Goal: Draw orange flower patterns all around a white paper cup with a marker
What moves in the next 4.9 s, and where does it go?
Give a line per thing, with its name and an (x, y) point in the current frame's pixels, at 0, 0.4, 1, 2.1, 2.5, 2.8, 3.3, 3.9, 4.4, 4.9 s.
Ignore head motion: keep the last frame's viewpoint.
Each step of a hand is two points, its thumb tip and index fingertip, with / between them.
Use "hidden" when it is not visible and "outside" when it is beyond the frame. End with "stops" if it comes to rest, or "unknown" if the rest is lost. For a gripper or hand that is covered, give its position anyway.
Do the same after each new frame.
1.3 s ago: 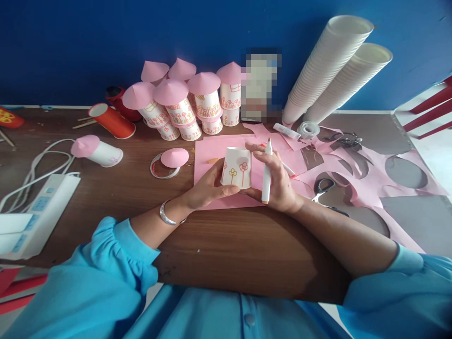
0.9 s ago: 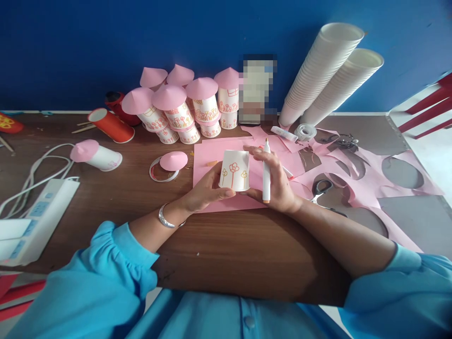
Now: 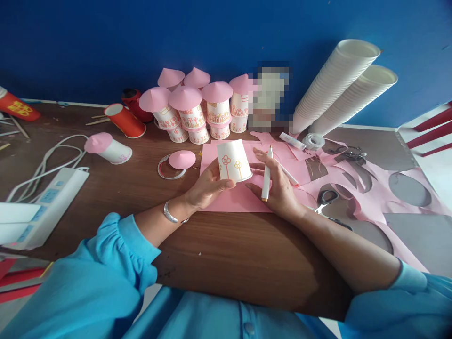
white paper cup with flower drawings: (233, 161) (231, 158) (230, 159) (242, 170) (244, 172) (239, 167) (233, 158) (232, 158) (232, 155) (235, 164)
white marker with orange end: (267, 174) (264, 180) (272, 183) (276, 180) (275, 181) (278, 177) (267, 176) (281, 188) (279, 206) (286, 189)
left hand: (236, 184)/(238, 162) (233, 178)/(239, 163) (237, 180)/(234, 161) (238, 187)/(247, 174) (248, 199)/(246, 166) (241, 189)/(241, 166) (236, 175)/(235, 161) (236, 173)/(233, 161) (237, 172)/(233, 158) (242, 186)/(239, 161)
right hand: (244, 188)/(256, 156) (244, 191)/(250, 163) (250, 187)/(257, 173) (246, 198)/(263, 169) (246, 192)/(262, 172) (248, 193)/(264, 165) (247, 184)/(256, 166) (261, 174)/(266, 173) (262, 198)/(261, 189) (263, 193)/(271, 179)

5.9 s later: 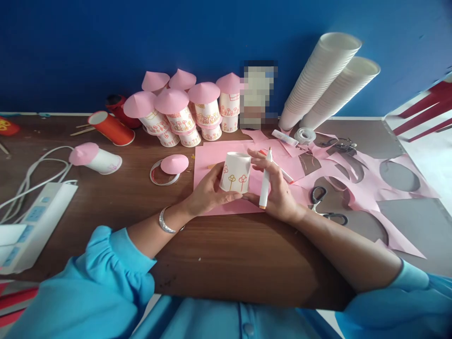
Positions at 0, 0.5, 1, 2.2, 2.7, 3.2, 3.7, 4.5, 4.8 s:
white paper cup with flower drawings: (236, 172) (229, 170) (230, 168) (227, 162) (226, 162) (227, 162) (229, 168) (233, 172) (230, 172)
white marker with orange end: (266, 179) (264, 178) (264, 175) (307, 210) (284, 209) (275, 248) (256, 167) (260, 173) (259, 174)
left hand: (242, 195)/(237, 168) (233, 192)/(232, 167) (233, 188)/(232, 166) (231, 179)/(230, 164) (231, 180)/(230, 164) (230, 181)/(229, 164) (234, 187)/(232, 164) (241, 194)/(236, 164) (240, 195)/(232, 159)
right hand: (240, 197)/(252, 164) (243, 193)/(250, 164) (245, 184)/(250, 163) (279, 205)/(283, 197) (270, 215)/(263, 201) (257, 245)/(249, 234) (233, 195)/(234, 150) (236, 193)/(242, 157) (236, 198)/(245, 153)

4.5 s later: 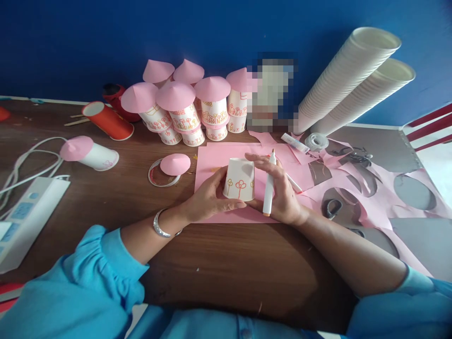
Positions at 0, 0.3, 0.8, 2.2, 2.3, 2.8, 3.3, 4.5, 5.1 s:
white paper cup with flower drawings: (239, 179) (236, 179) (237, 179) (233, 172) (232, 172) (227, 173) (233, 178) stops
left hand: (246, 205)/(242, 169) (246, 206)/(238, 164) (241, 204)/(238, 163) (237, 198)/(233, 165) (235, 198)/(234, 166) (240, 200)/(231, 165) (245, 207)/(240, 166) (236, 203)/(240, 163) (238, 200)/(238, 163)
right hand: (241, 202)/(251, 165) (241, 208)/(256, 162) (242, 207)/(257, 161) (242, 202)/(262, 156) (242, 202)/(261, 154) (243, 201)/(260, 156) (240, 203)/(252, 168) (244, 201)/(256, 166) (244, 201)/(257, 165)

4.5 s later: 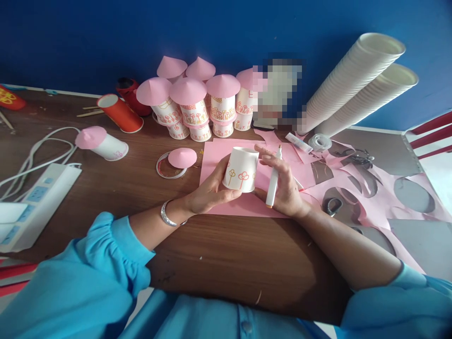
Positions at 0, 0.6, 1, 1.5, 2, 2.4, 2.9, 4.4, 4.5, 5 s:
white marker with orange end: (274, 177) (274, 177) (274, 176) (273, 177) (273, 178) (274, 177) (276, 178) (281, 199) (279, 196) (275, 195)
left hand: (242, 194)/(246, 157) (243, 191)/(244, 157) (241, 187)/(241, 157) (240, 189)/(240, 156) (245, 194)/(244, 155) (243, 192)/(243, 155) (245, 197)/(245, 162) (240, 189)/(246, 168) stops
right hand: (248, 194)/(262, 159) (248, 194)/(264, 158) (247, 195)/(264, 157) (246, 193)/(262, 160) (246, 194)/(261, 159) (245, 194)/(262, 158) (246, 196)/(262, 159) (260, 191)/(255, 188) (253, 192)/(256, 186) (253, 191)/(252, 185)

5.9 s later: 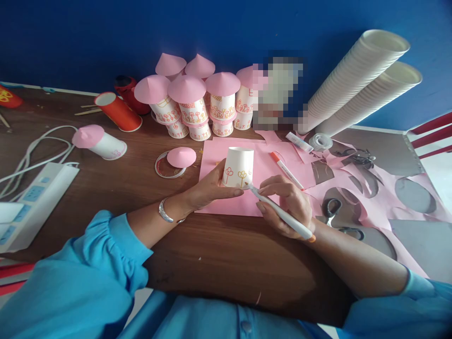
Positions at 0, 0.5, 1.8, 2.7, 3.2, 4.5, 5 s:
white marker with orange end: (281, 213) (288, 209) (284, 211) (285, 210) (283, 211) (276, 181) (272, 181)
right hand: (257, 202)/(257, 198) (260, 199)/(259, 196) (257, 201)/(256, 198) (257, 201)/(256, 197) (256, 202)/(253, 196) (242, 197)/(260, 164) (244, 191)/(257, 163)

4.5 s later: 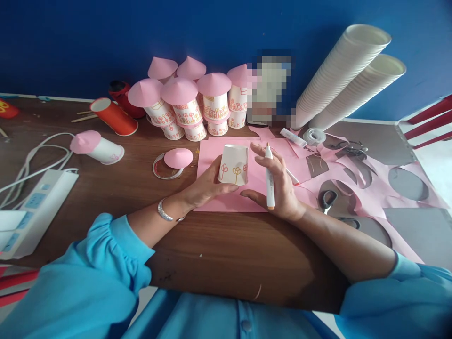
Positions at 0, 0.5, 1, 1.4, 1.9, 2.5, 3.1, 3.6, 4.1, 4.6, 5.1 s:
white marker with orange end: (270, 177) (266, 176) (269, 179) (268, 179) (281, 205) (277, 188) (268, 187) (277, 205) (270, 209) stops
left hand: (238, 187)/(239, 159) (238, 190)/(240, 163) (239, 194)/(245, 165) (246, 198)/(244, 165) (233, 187)/(235, 160) (232, 182)/(238, 161) (236, 191)/(238, 162) (237, 189)/(236, 159) (240, 190)/(237, 162) stops
right hand: (239, 194)/(253, 161) (241, 188)/(250, 160) (240, 192)/(252, 165) (240, 193)/(251, 164) (265, 211)/(246, 186) (250, 191)/(255, 179) (244, 190)/(248, 181) (255, 201)/(248, 185) (248, 200)/(247, 195) stops

